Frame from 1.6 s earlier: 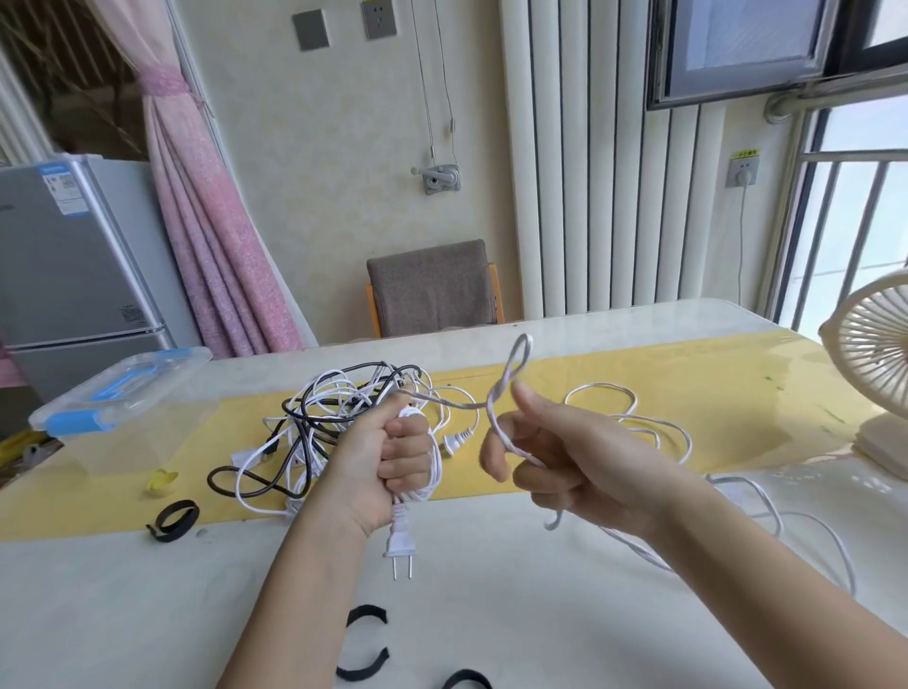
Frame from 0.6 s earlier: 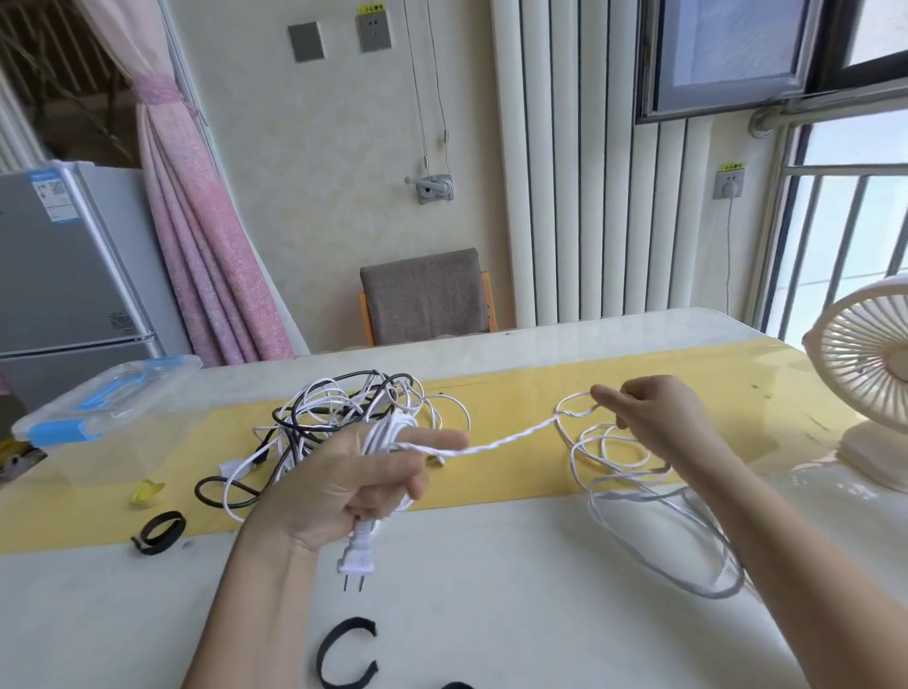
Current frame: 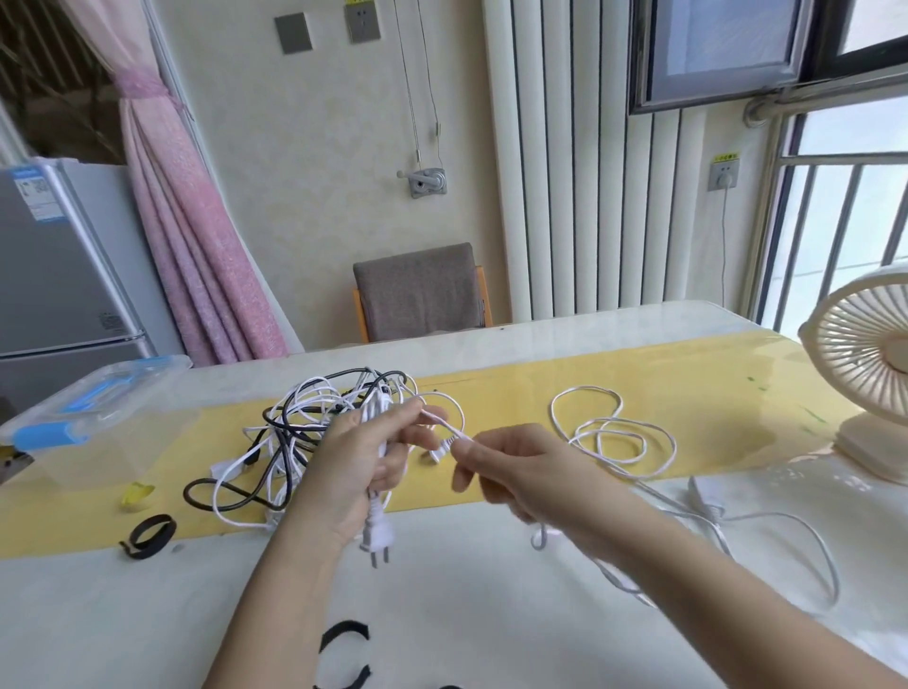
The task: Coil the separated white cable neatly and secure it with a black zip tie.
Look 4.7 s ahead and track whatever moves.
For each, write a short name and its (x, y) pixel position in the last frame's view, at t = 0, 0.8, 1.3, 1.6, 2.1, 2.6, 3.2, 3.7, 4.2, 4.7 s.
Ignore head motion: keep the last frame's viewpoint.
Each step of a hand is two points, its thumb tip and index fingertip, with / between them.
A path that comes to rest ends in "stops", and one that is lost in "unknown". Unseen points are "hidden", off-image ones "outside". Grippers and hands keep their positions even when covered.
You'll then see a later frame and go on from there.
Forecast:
white extension cable: (380, 419) (432, 447) (433, 420) (474, 460) (480, 485) (414, 445) (430, 424) (478, 478) (486, 419) (455, 508)
left hand: (421, 401)/(445, 423) (380, 379)/(386, 417) (466, 412)/(473, 458) (502, 439)/(494, 511) (482, 421)/(447, 490) (337, 372)/(379, 397) (472, 424)/(459, 467) (523, 485)/(466, 526) (437, 430)/(407, 460) (491, 460)/(441, 527)
right hand: (448, 433)/(453, 486) (449, 481)/(452, 512) (463, 520)/(473, 532) (496, 484)/(507, 477) (566, 378)/(562, 379) (481, 493)/(440, 494) (479, 496)/(453, 504) (552, 420)/(525, 436) (523, 435)/(526, 437) (605, 325)/(556, 328)

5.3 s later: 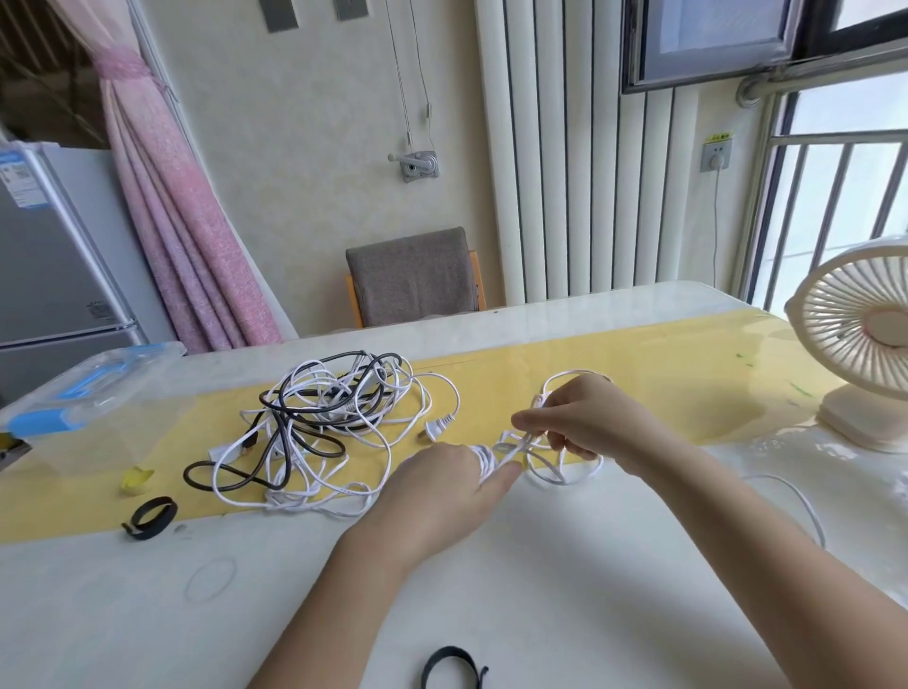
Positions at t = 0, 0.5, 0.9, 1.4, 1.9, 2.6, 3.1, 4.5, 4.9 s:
white extension cable: (484, 460) (447, 424) (319, 430) (450, 450) (440, 450) (392, 417) (405, 387) (460, 426) (422, 446)
left hand: (518, 454)/(467, 489) (461, 428)/(437, 473) (316, 404)/(307, 418) (435, 406)/(409, 450) (434, 382)/(405, 431) (359, 368)/(377, 377) (424, 367)/(438, 424) (424, 388)/(415, 414) (405, 351)/(434, 376)
right hand: (515, 422)/(541, 443) (601, 336)/(592, 331) (664, 366)/(640, 368) (499, 390)/(490, 410) (485, 418)/(471, 437) (442, 477)/(445, 479) (440, 485)/(472, 507) (461, 394)/(455, 433) (449, 472)/(451, 489)

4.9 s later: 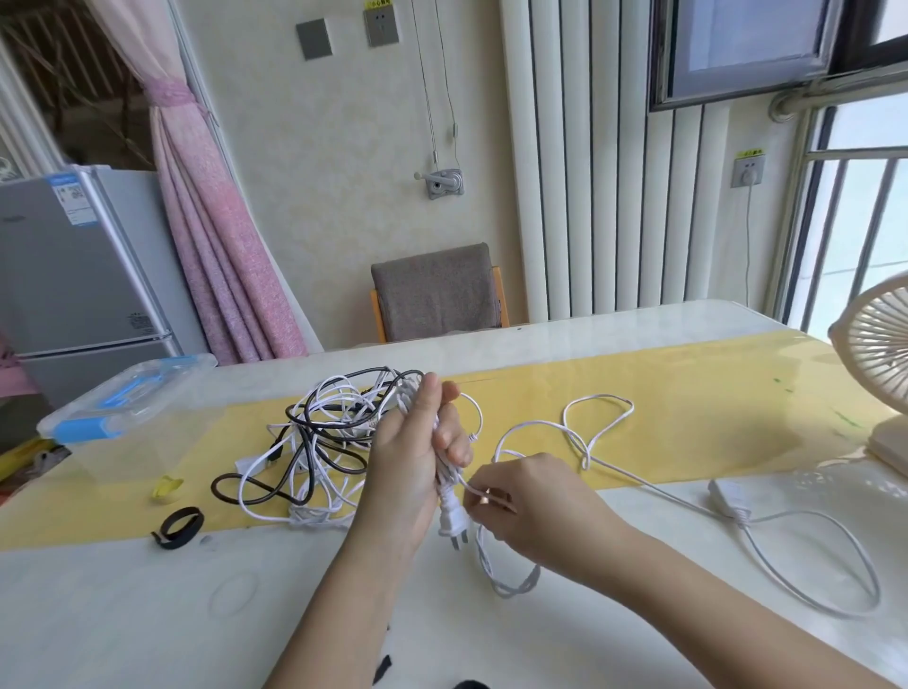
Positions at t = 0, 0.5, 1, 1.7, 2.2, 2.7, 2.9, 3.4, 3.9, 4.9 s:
white extension cable: (445, 469) (422, 425) (373, 424) (214, 415) (392, 399) (507, 485) (506, 483) (409, 478) (478, 462) (510, 471)
left hand: (431, 372)/(459, 398) (451, 427)/(441, 476) (396, 426)/(401, 422) (246, 388)/(257, 421) (448, 382)/(440, 410) (542, 510)/(501, 532) (498, 458)/(476, 483) (397, 375)/(420, 398) (486, 411)/(489, 492) (490, 395)/(491, 480)
right hand: (473, 496)/(474, 513) (507, 458)/(513, 469) (598, 340)/(553, 410) (726, 392)/(730, 400) (461, 445)/(459, 460) (553, 372)/(552, 393) (541, 403)/(544, 417) (493, 493)/(465, 498) (495, 477)/(521, 487) (509, 412)/(528, 453)

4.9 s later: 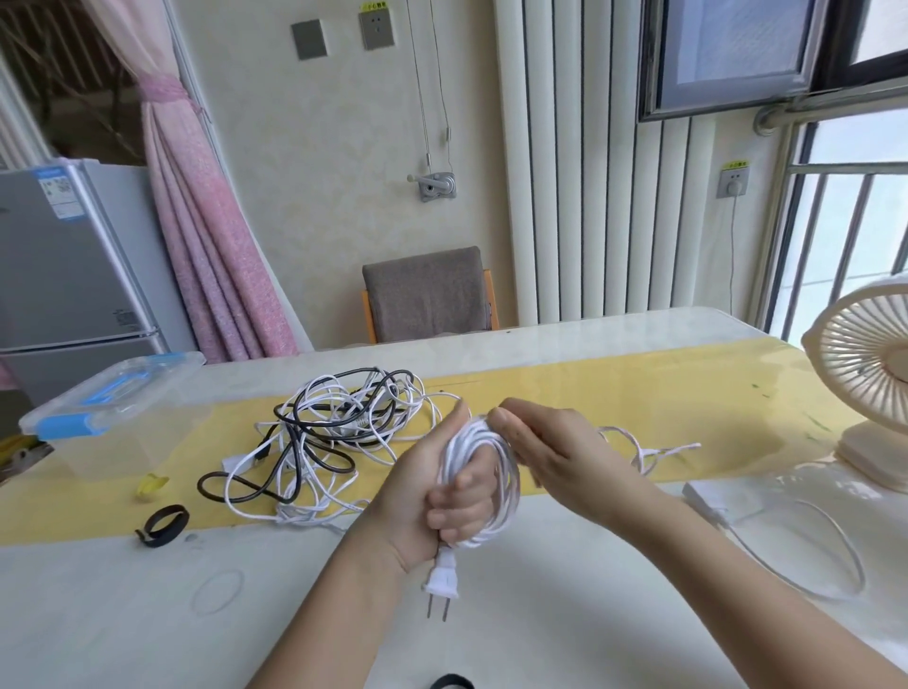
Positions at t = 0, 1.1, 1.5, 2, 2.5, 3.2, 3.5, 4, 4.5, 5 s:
white extension cable: (494, 469) (484, 493) (490, 459) (499, 490) (392, 424) (399, 480) (387, 436) (414, 449) (445, 485) (318, 434)
left hand: (476, 395)/(475, 477) (476, 406)/(524, 492) (525, 447)/(520, 521) (513, 430)/(492, 528) (348, 369)/(370, 394) (419, 416)/(387, 507) (374, 380)/(369, 444) (394, 368)/(418, 400) (450, 420)/(420, 483) (302, 374)/(331, 423)
right hand: (494, 412)/(512, 452) (480, 454)/(496, 451) (527, 421)/(528, 420) (538, 407)/(563, 434) (512, 505)/(488, 514) (546, 355)/(539, 375) (519, 385)/(515, 405) (452, 548)/(425, 531) (488, 456)/(476, 486) (669, 372)/(651, 375)

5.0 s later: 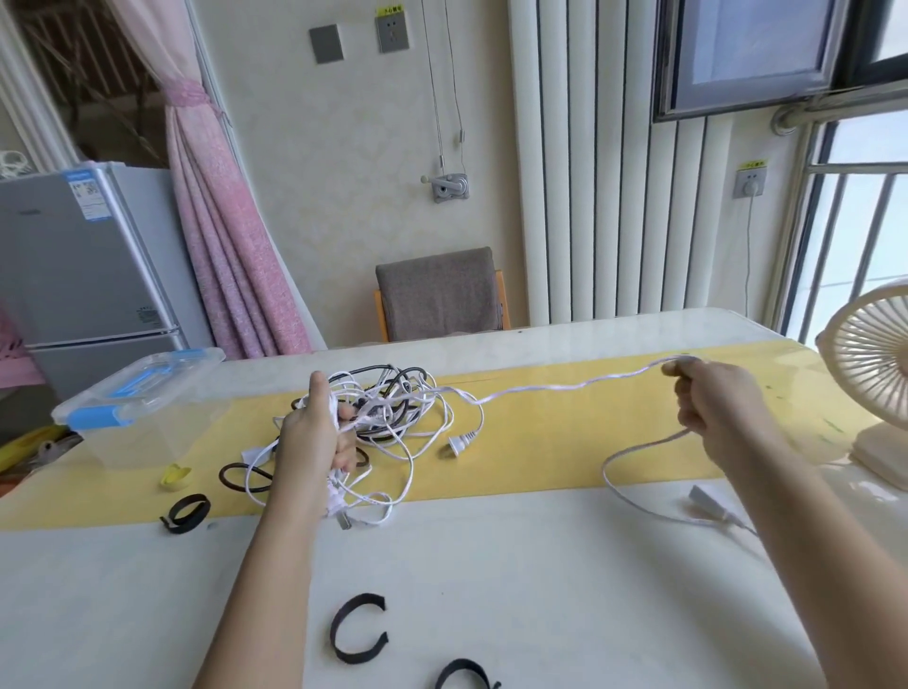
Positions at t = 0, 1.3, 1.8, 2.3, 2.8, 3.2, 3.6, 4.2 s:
white extension cable: (336, 426) (475, 439) (490, 460) (454, 420) (436, 399) (485, 491) (431, 418) (361, 395)
left hand: (321, 369)/(349, 416) (514, 426)/(490, 480) (504, 446)/(498, 492) (423, 377)/(451, 367) (475, 413)/(473, 422) (517, 434)/(507, 533) (398, 360)/(389, 417) (323, 353)/(398, 380)
right hand: (680, 371)/(663, 373) (584, 343)/(576, 380) (565, 373)/(562, 401) (521, 424)/(521, 457) (470, 485)/(473, 504) (547, 413)/(557, 419) (578, 386)/(585, 405) (414, 530)/(423, 532)

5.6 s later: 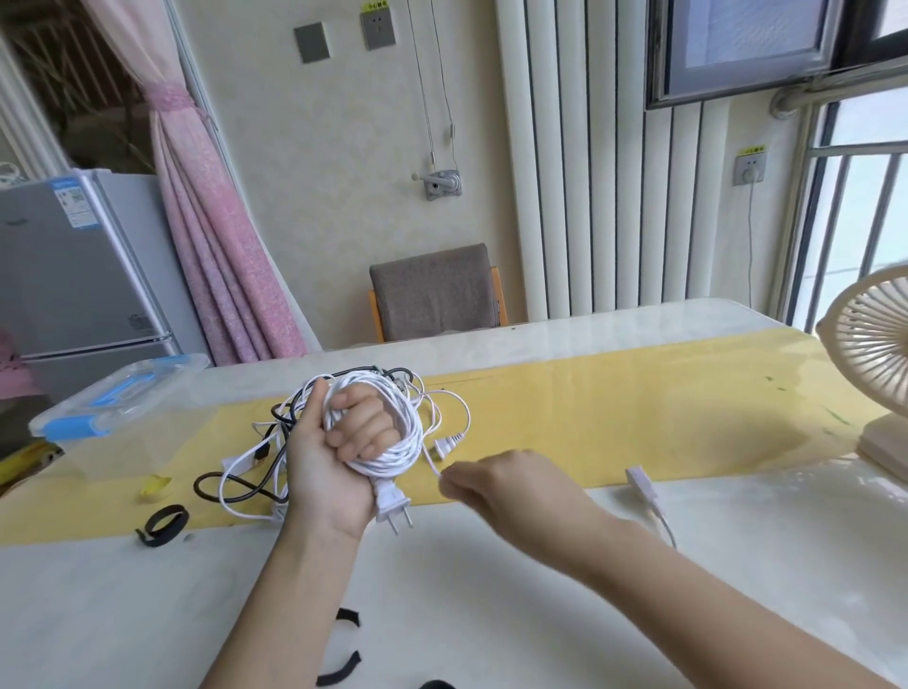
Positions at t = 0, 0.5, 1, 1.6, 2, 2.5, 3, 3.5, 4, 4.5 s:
white extension cable: (397, 426) (416, 397) (480, 477) (418, 433) (429, 441) (405, 432) (410, 432) (438, 434) (445, 414) (394, 437)
left hand: (349, 370)/(371, 391) (425, 386)/(446, 448) (491, 415)/(477, 511) (377, 366)/(388, 437) (413, 385)/(402, 456) (399, 372)/(385, 452) (374, 370)/(382, 433) (385, 366)/(392, 441) (442, 378)/(446, 415) (424, 510)/(417, 455)
right hand: (449, 478)/(457, 494) (429, 501)/(432, 504) (547, 374)/(547, 382) (478, 445)/(466, 467) (521, 384)/(502, 394) (517, 379)/(497, 392) (443, 471)/(444, 463) (438, 480)/(440, 473) (441, 461)/(445, 444) (390, 489)/(391, 465)

